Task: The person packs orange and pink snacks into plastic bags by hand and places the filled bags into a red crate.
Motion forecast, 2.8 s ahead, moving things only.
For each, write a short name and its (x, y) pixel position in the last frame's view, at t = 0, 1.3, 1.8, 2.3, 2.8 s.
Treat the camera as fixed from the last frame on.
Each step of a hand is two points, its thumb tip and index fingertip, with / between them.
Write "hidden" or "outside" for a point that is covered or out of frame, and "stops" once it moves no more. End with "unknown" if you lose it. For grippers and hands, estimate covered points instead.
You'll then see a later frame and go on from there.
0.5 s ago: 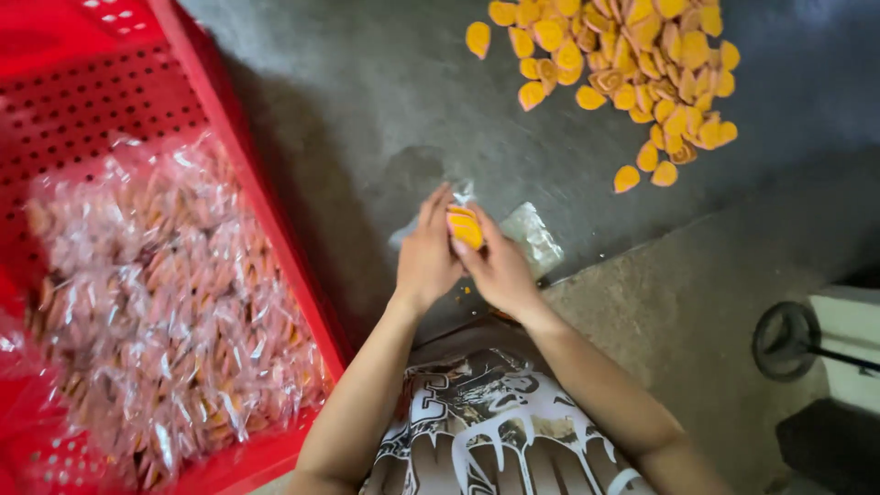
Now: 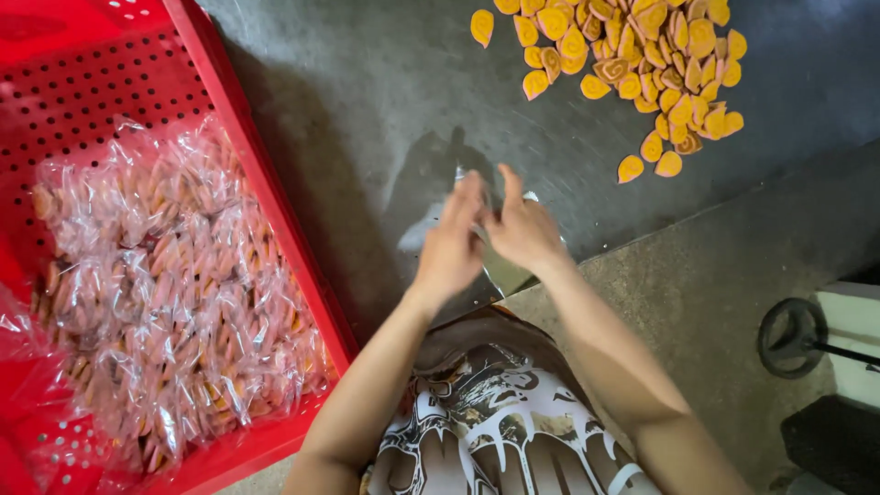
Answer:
clear plastic bag of orange and pink snacks: (465, 209) (61, 209) (4, 251) hidden hidden
left hand: (468, 240)/(483, 180) (66, 187)/(75, 171) (20, 240)/outside unknown
right hand: (482, 208)/(504, 169) (504, 203)/(518, 175) (536, 235)/(545, 210) (584, 244)/(588, 235) (616, 173)/(656, 161)

